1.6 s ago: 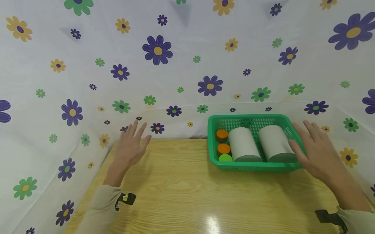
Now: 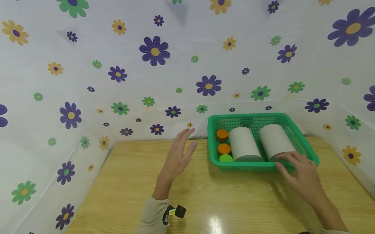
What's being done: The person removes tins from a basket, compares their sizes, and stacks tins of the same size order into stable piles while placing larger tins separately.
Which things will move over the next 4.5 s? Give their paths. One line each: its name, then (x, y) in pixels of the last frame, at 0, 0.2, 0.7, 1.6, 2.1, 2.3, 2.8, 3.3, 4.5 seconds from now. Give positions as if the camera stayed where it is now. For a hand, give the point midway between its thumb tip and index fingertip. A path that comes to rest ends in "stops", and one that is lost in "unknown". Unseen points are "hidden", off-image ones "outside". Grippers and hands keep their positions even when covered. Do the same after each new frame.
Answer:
left hand: (196, 135) (202, 134) (208, 134) (229, 147) (232, 154) (232, 156) (230, 155) (229, 155) (234, 153)

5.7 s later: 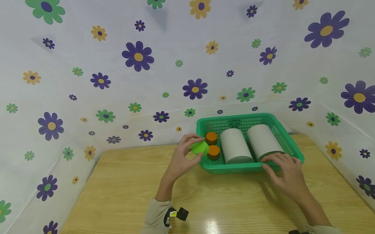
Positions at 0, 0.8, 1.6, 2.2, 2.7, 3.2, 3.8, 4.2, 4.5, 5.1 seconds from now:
small green tin: (200, 148) (183, 144) (175, 147) (176, 151) (176, 154) stops
left hand: (204, 146) (188, 143) (179, 146) (180, 150) (180, 152) (179, 154) (178, 154) (178, 150) (182, 146) (191, 146)

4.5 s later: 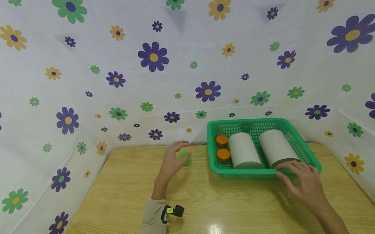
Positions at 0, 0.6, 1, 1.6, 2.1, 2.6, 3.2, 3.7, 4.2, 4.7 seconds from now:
left hand: (192, 148) (201, 148) (212, 148) (223, 150) (228, 152) (231, 153) (230, 155) (230, 155) (227, 151) (224, 151)

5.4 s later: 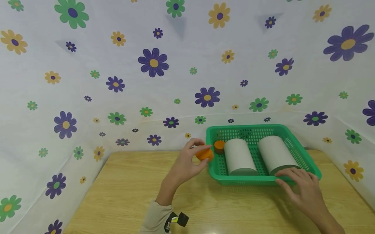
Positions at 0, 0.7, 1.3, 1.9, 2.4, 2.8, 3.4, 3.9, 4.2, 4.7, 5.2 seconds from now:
small orange tin: (204, 154) (200, 155) (190, 151) (183, 149) (182, 149) (180, 149) (180, 152) (182, 154) stops
left hand: (210, 153) (204, 154) (194, 151) (188, 149) (186, 149) (185, 149) (183, 152) (185, 153) stops

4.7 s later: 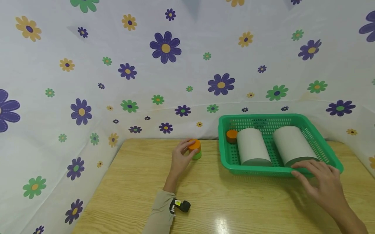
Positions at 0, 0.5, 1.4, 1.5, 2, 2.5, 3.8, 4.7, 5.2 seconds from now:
small orange tin: (232, 136) (232, 136) (232, 136) (232, 136) (232, 136) (232, 136) (232, 136) (237, 138) (240, 139)
left hand: (197, 145) (196, 144) (202, 141) (204, 141) (214, 142) (224, 136) (238, 139) stops

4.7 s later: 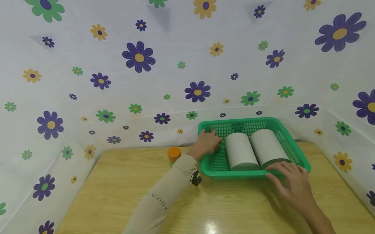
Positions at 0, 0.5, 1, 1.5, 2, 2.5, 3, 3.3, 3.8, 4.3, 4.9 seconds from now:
small orange tin: (216, 144) (218, 144) (218, 146) (211, 147) (206, 148) (200, 151) (189, 154) (182, 153) (173, 150) (168, 148) (170, 148)
left hand: (219, 144) (220, 144) (219, 145) (215, 146) (212, 146) (208, 148) (197, 151) (191, 149) (181, 147) (175, 145) (175, 144)

